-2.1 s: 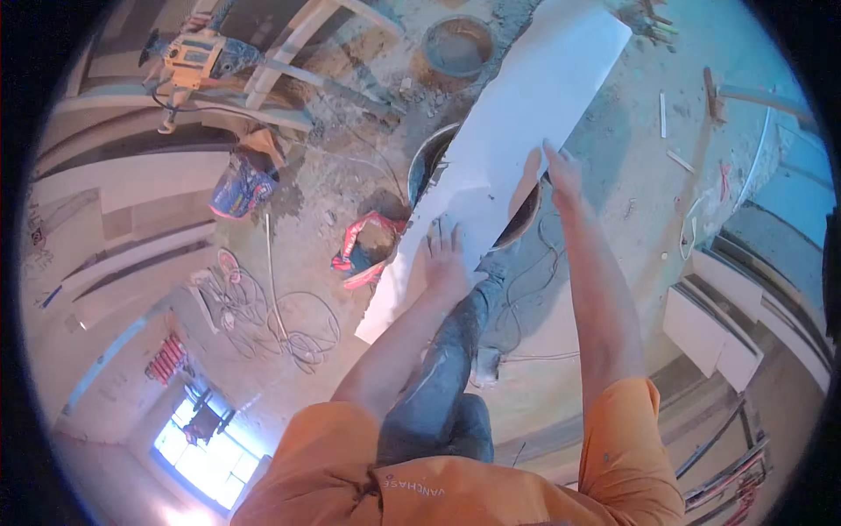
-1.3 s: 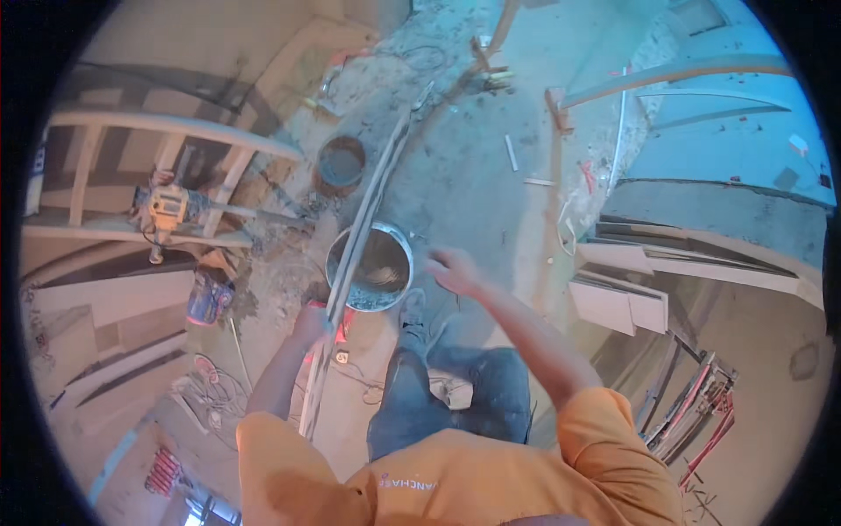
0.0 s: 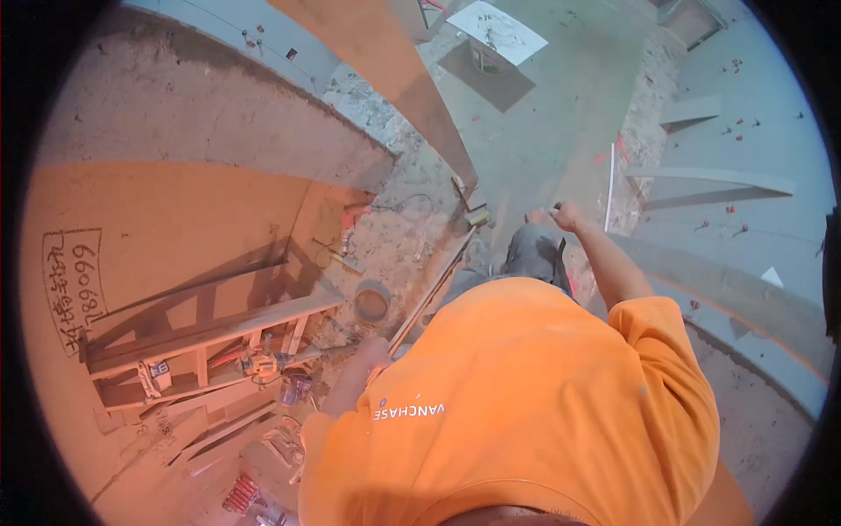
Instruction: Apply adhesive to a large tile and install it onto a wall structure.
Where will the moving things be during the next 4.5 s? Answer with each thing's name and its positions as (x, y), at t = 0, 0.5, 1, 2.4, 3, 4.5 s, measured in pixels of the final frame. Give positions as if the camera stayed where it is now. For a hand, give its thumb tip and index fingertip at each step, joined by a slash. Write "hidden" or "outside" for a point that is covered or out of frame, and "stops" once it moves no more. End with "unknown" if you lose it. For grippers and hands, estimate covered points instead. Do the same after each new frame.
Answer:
long white tile: (420, 305) (491, 178) (540, 51) outside outside outside
left hand: (385, 356)/(383, 353) (429, 270)/(428, 269) (515, 133)/(507, 139) outside outside outside
right hand: (547, 213)/(552, 213) (626, 178)/(632, 164) (627, 101)/(629, 104) outside outside outside

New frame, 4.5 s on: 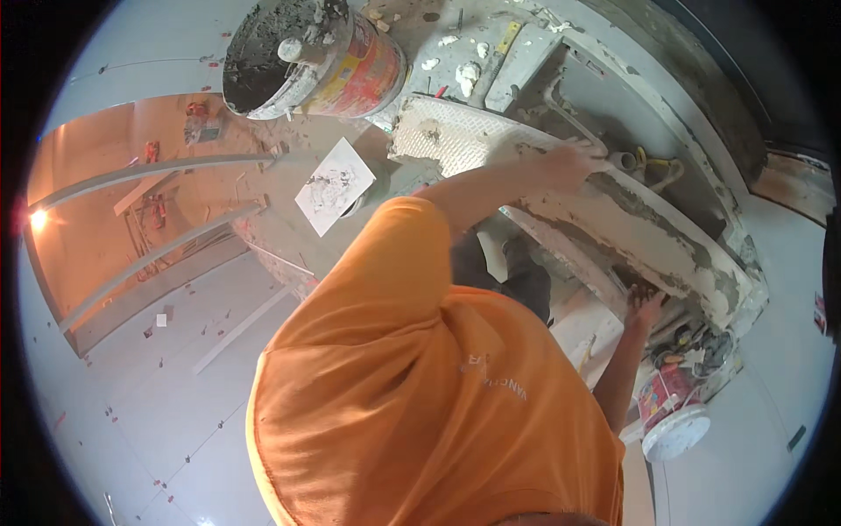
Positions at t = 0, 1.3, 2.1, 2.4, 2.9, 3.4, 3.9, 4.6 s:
long white tile: (585, 204) (520, 181) stops
open bucket of tile adhesive: (313, 63) (318, 46) (371, 67) (364, 67) (384, 75) (384, 83) (392, 90) (371, 93)
flat trowel: (300, 53) (488, 148) (432, 70) (396, 53) hidden hidden hidden hidden
left hand: (592, 195)/(609, 172) (251, 59)/(267, 47) (300, 61)/(309, 26) (279, 53)/(295, 22) (318, 57)/(332, 20) (328, 82)/(335, 32) (342, 93)/(346, 43) (317, 106)/(321, 57)
right hand: (658, 290)/(653, 286) (500, 206)/(506, 187) (396, 98)/(399, 97) (375, 41)/(378, 46) (393, 97)/(393, 83) (391, 60)/(401, 50) (419, 78)/(426, 78) (414, 116)/(419, 110)

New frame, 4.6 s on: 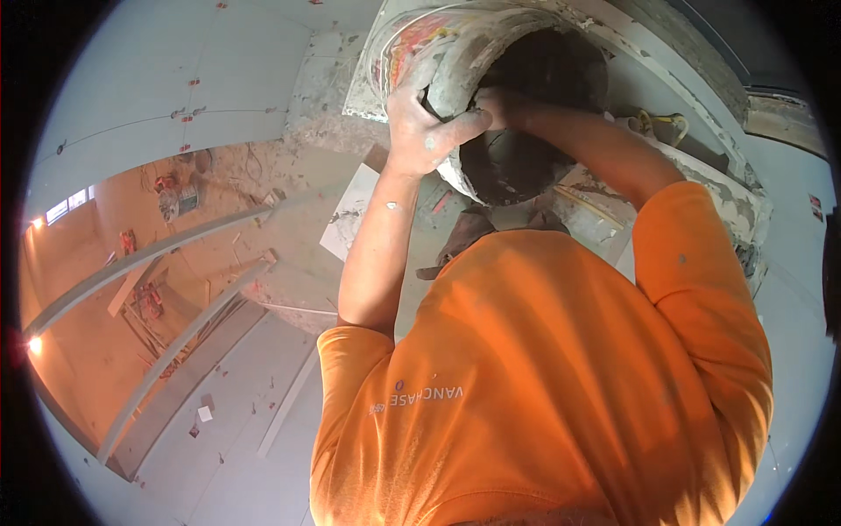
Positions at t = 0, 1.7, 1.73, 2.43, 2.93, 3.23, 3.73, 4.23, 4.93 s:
open bucket of tile adhesive: (493, 103) (449, 46) (459, 49) (504, 82) (500, 81) (503, 86) (504, 65) (483, 52) (485, 55)
flat trowel: hidden (642, 143) (628, 130) hidden hidden hidden (603, 128) (650, 151) (595, 62)
left hand: (481, 117)/(471, 59) (357, 23)/(353, 8) (369, 22)/(364, 5) (533, 104)/(504, 38) (524, 131)/(499, 57) (526, 124)/(503, 57) (453, 44)/(418, 13) (391, 27)/(382, 4) (432, 36)/(414, 11)
right hand: (478, 123)/(475, 117) (630, 167)/(636, 140) (626, 148)/(629, 121) (484, 105)/(476, 100) (458, 89)/(443, 76) (473, 107)/(455, 88) (633, 176)/(634, 166) (656, 196)/(664, 186) (649, 122)/(650, 101)

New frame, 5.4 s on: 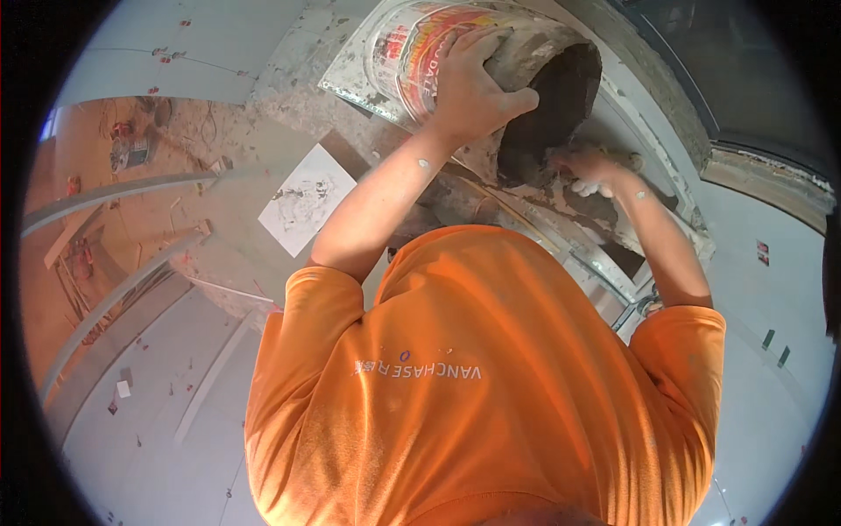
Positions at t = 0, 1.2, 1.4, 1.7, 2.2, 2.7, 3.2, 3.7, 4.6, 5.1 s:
open bucket of tile adhesive: (493, 79) (472, 55) (487, 69) (487, 54) (476, 56) (483, 76) (489, 81) (490, 87) (493, 93) (487, 92)
flat trowel: (549, 164) (598, 183) (580, 104) (528, 44) hidden hidden hidden hidden hidden hidden
left hand: (527, 93)/(510, 35) (440, 8)/outside (462, 19)/outside outside outside (466, 33)/(463, 0) (480, 44)/(469, 6) (486, 62)/(471, 14) (521, 108)/(506, 52) (524, 143)/(518, 78)
right hand: (554, 152)/(560, 164) (600, 195)/(603, 184) (582, 114)/(578, 125) (528, 21)/(536, 29) (457, 66)/(453, 61) (415, 54)/(411, 49) (438, 79)/(435, 71) (437, 83)/(437, 75) (468, 77)/(461, 69) (462, 88)/(458, 81)

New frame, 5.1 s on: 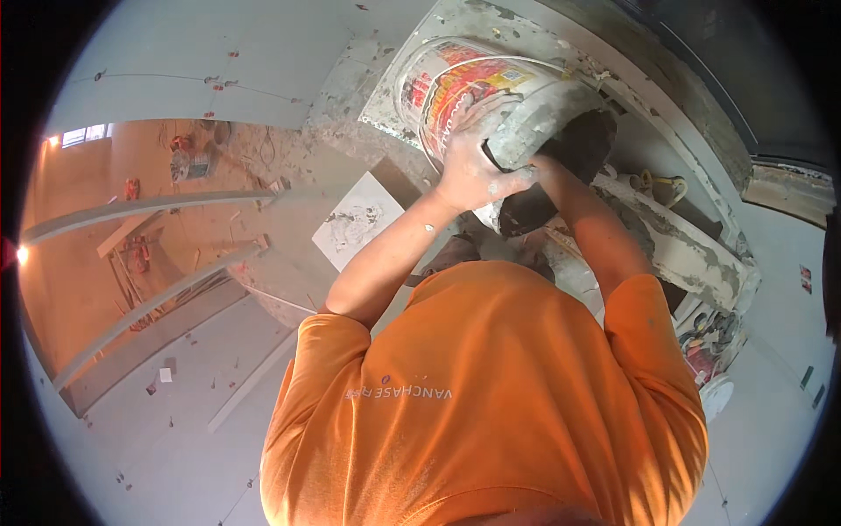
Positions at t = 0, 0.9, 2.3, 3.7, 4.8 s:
long white tile: (637, 234) (637, 234) (637, 234) (606, 217) (603, 219)
open bucket of tile adhesive: (506, 125) (494, 128) (382, 81) stops
flat trowel: hidden hidden (665, 248) (625, 229) (589, 242)
left hand: (532, 176)/(521, 110) (485, 158)/(458, 101) (310, 110)/(319, 100) (447, 164)/(452, 183) (439, 161)/(441, 173)
right hand: (492, 120)/(491, 112) (445, 144)/(449, 137) (659, 270)/(663, 279) (621, 259)/(625, 266) (578, 278)/(582, 275)

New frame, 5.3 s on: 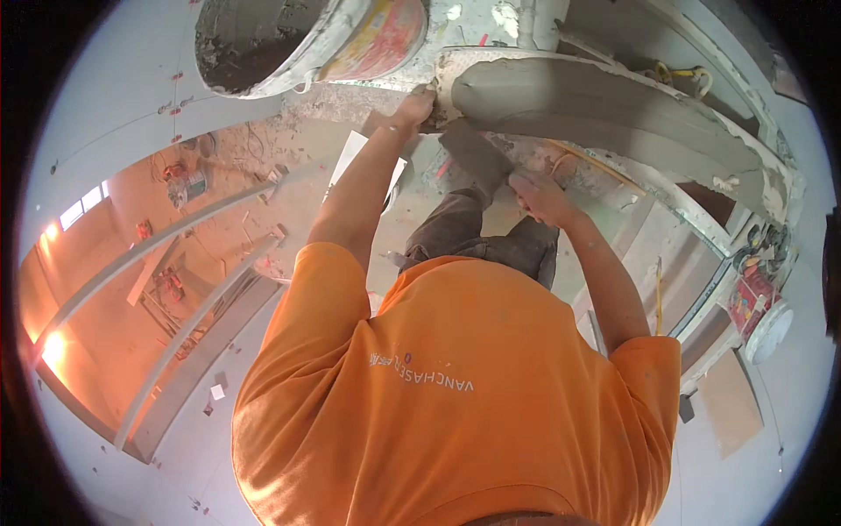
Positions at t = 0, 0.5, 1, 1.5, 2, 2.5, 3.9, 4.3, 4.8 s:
long white tile: (618, 112) (610, 112) (609, 105) (607, 106) (603, 98) (605, 114) (614, 117) (649, 123) (657, 132)
flat trowel: (480, 158) (482, 174) (623, 84) (523, 106) (516, 107) (515, 112) (675, 142) (766, 198) (673, 193)
left hand: (431, 90)/(432, 99) (439, 88)/(445, 97) (429, 101)/(443, 113) (428, 105)/(445, 123) (452, 100)/(445, 102) (448, 97)/(446, 92) (425, 98)/(435, 103) (395, 95)/(409, 101) (397, 96)/(405, 107)
right hand: (518, 195)/(514, 187) (512, 206)/(506, 195) (628, 106)/(640, 114) (536, 126)/(552, 122) (546, 113)/(562, 125) (545, 133)/(557, 149) (661, 176)/(670, 185) (754, 220)/(749, 229) (666, 230)/(660, 231)

